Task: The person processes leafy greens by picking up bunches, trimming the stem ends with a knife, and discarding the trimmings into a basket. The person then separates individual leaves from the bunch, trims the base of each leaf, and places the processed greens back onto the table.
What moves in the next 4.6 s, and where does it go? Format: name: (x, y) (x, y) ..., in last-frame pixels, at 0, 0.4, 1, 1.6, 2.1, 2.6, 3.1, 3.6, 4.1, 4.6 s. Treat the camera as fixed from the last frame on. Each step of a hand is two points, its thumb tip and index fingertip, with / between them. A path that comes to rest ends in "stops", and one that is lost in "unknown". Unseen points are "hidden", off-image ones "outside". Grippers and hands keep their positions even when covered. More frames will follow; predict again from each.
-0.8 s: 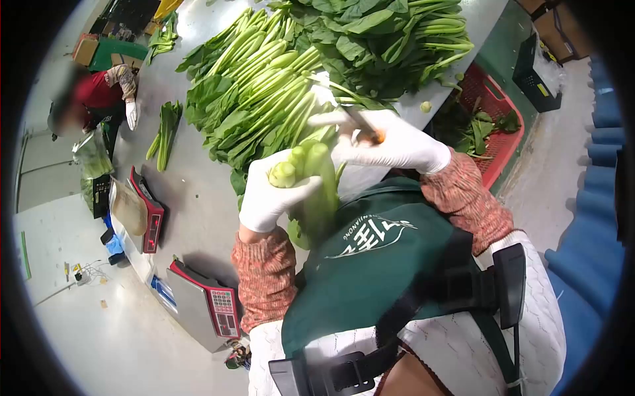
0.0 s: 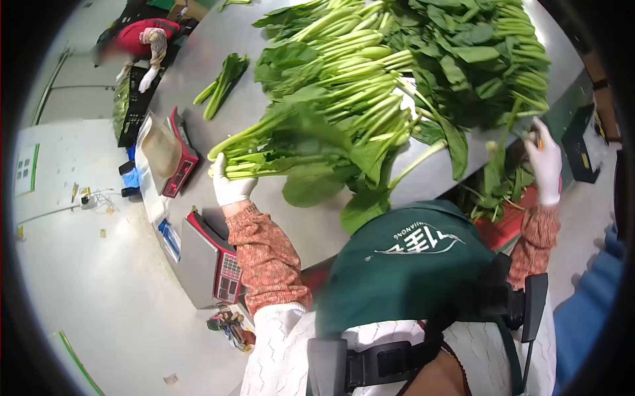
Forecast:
orange-handled knife: (534, 137) (498, 139) (436, 131) (415, 138) (416, 164) (432, 173) (432, 122) (419, 99) (427, 151) (425, 119)
bunch of leafy greens: (288, 147) (239, 121) (223, 85) stops
leafy green stalk: hidden (363, 154) (363, 154) (359, 154) (385, 165) (385, 178) (270, 174) (323, 175) (373, 171) (313, 166)
leafy green stalk: hidden hidden hidden hidden hidden hidden (370, 134) (364, 139) (384, 143) (390, 138)
left hand: (217, 153)/(227, 143) (195, 143)/(200, 139) (222, 120)/(236, 119) (324, 169)/(306, 146) (392, 176)/(386, 155) (401, 199)/(401, 170) (289, 172)/(287, 158) (337, 162)/(331, 146) (396, 167)/(391, 153) (343, 159)/(338, 146)
right hand: (529, 138)/(534, 119) (492, 140)/(495, 119) (433, 134)/(431, 118) (398, 151)/(402, 150) (422, 167)/(416, 144) (416, 186)/(400, 161) (438, 128)/(441, 118) (399, 116)/(398, 111) (405, 154)/(400, 144) (423, 121)/(421, 115)

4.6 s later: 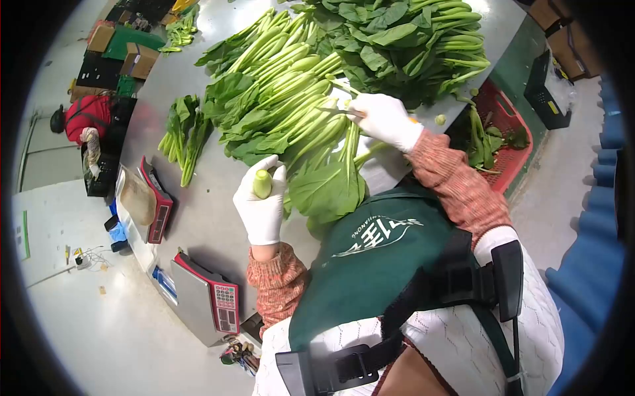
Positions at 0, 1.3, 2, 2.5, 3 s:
orange-handled knife: (357, 113) (361, 131) (343, 155) (396, 140) (500, 155)
leafy green stalk: (262, 184) (297, 179) (297, 177) (230, 219) (232, 239)
leafy green stalk: (319, 141) (315, 152) (307, 164) (230, 206) (230, 228)
pile of loose leaves: (329, 188) (329, 188) (329, 188) (330, 188) (415, 161)
left hand: (280, 171)/(274, 161) (315, 165)/(304, 153) (306, 169)/(298, 153) (197, 203)/(188, 195) (198, 225)/(191, 218)
right hand: (355, 115)/(352, 111) (357, 136)/(350, 125) (343, 160)/(348, 146) (358, 160)/(336, 140) (471, 152)/(467, 142)

